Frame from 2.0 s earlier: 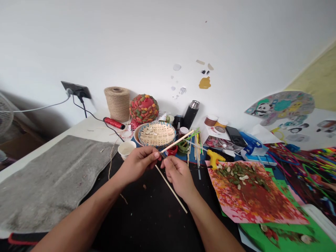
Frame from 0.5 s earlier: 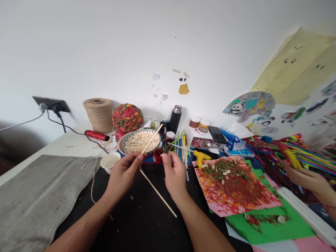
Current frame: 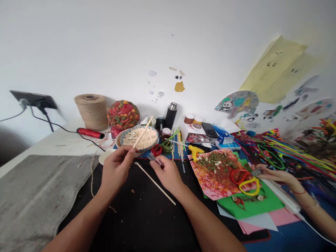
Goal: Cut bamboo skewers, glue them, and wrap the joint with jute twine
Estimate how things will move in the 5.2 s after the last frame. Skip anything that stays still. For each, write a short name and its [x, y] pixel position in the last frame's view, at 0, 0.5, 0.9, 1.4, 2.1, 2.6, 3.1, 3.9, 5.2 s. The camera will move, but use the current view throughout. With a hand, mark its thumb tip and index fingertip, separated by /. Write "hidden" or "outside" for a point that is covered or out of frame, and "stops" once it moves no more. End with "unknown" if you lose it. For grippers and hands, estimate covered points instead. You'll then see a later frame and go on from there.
bamboo skewer: [139, 139] [140, 142] [144, 142] [146, 144] [150, 147] [141, 139] [143, 139] [133, 135] [148, 147]
pink thread snips: [155, 161] [158, 170] [161, 178] [161, 178] [161, 178] [161, 178] hidden hidden hidden
red and yellow scissors: [242, 178] [242, 178] [242, 178] [248, 181] [274, 192] [159, 169] [140, 158] [148, 167] [147, 171]
left hand: [135, 148]/[136, 154] [137, 151]/[138, 153] [142, 153]/[140, 155] [147, 154]/[142, 156] [146, 157]/[145, 159] [137, 148]/[139, 155] [137, 147]/[139, 156] [130, 143]/[132, 149] [140, 153]/[141, 157]
right hand: [151, 161]/[153, 166] [158, 177]/[161, 173] [225, 164]/[224, 168] [236, 178]/[242, 180] [253, 185]/[260, 191] [167, 180]/[172, 177] [143, 165]/[147, 161] [152, 167]/[141, 163] [142, 175]/[141, 167]

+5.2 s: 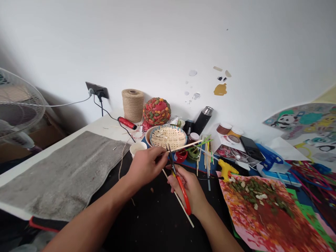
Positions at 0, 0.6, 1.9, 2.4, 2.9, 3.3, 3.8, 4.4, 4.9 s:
left hand: [167, 154]/[167, 158] [167, 156]/[166, 161] [166, 157]/[166, 161] [167, 155]/[166, 162] [165, 154]/[165, 155] [165, 155]/[165, 161] [168, 154]/[164, 165] [164, 153]/[165, 152] [164, 154]/[163, 155]

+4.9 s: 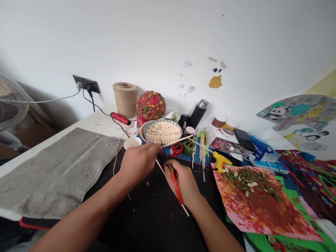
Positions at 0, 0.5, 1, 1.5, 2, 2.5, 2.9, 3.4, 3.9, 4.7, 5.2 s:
left hand: [159, 149]/[158, 150] [158, 148]/[158, 148] [157, 147]/[158, 146] [158, 146]/[158, 146] [161, 149]/[160, 150] [162, 151]/[162, 151] [162, 149]/[164, 151] [162, 150]/[163, 150] [163, 151]/[163, 152] [162, 151]/[163, 152] [162, 152]/[162, 159]
right hand: [166, 168]/[163, 169] [164, 168]/[163, 169] [160, 171]/[161, 167] [156, 176]/[161, 167] [161, 171]/[163, 164] [163, 169]/[164, 163] [161, 170]/[163, 163] [162, 172]/[164, 162] [162, 171]/[164, 163] [163, 171]/[164, 164] [163, 169]/[164, 169]

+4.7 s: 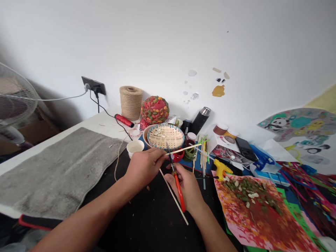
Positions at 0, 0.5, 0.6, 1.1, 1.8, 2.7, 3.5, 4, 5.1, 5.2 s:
bamboo skewer: [175, 152] [174, 152] [174, 153] [174, 151] [172, 150] [173, 150] [172, 146] [147, 118] [164, 138] [167, 142]
red and yellow scissors: [176, 178] [176, 179] [176, 179] [177, 179] [175, 179] [176, 181] [175, 183] [162, 187] [147, 197] [149, 197]
left hand: [165, 156]/[166, 157] [165, 156]/[164, 164] [165, 156]/[164, 164] [165, 155]/[164, 159] [163, 154]/[161, 162] [164, 154]/[162, 164] [161, 150]/[161, 160] [145, 130]/[147, 137] [158, 144]/[158, 149] [160, 147]/[161, 149]
right hand: [165, 176]/[166, 168] [165, 173]/[166, 174] [166, 174]/[166, 175] [167, 172]/[167, 175] [168, 173]/[166, 176] [168, 173]/[166, 176] [168, 174]/[165, 174] [152, 188]/[156, 183] [148, 194]/[148, 189] [156, 183]/[154, 182]

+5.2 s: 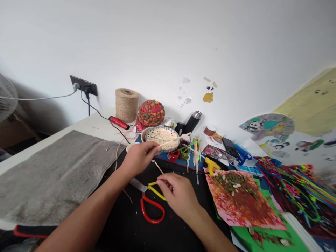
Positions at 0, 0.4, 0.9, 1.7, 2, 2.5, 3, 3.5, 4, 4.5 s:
bamboo skewer: [165, 143] [170, 159] [172, 161] [171, 162] [170, 162] [169, 164] stops
left hand: [160, 148]/[160, 150] [166, 160]/[165, 161] [171, 162]/[170, 162] [171, 163]/[169, 160] [169, 163]/[165, 163] [167, 164]/[162, 166] [169, 165]/[161, 168] stops
right hand: [158, 180]/[155, 180] [176, 160]/[173, 161] [177, 162]/[174, 162] [175, 163]/[174, 164] [175, 163]/[173, 164] [173, 165]/[172, 166] stops

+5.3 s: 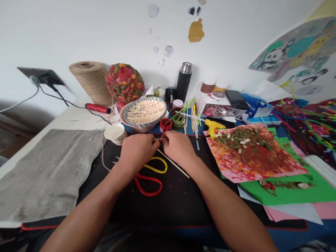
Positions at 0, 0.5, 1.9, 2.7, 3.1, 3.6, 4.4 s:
bamboo skewer: [158, 139] [160, 134] hidden [127, 133] [127, 133] [115, 129] [140, 132]
bamboo skewer: [172, 162] [172, 162] [172, 162] [154, 145] [157, 149] [164, 155] [162, 153]
left hand: [157, 139]/[151, 146] [158, 135]/[153, 138] [133, 120]/[139, 113] [126, 117]/[130, 117] [127, 117]/[131, 118] [107, 112]/[115, 113] [137, 121]/[137, 120]
right hand: [162, 138]/[162, 140] [164, 135]/[163, 135] [152, 142]/[151, 147] [152, 147]/[154, 149] [160, 152]/[160, 153] [156, 150]/[157, 153] [146, 138]/[153, 144]

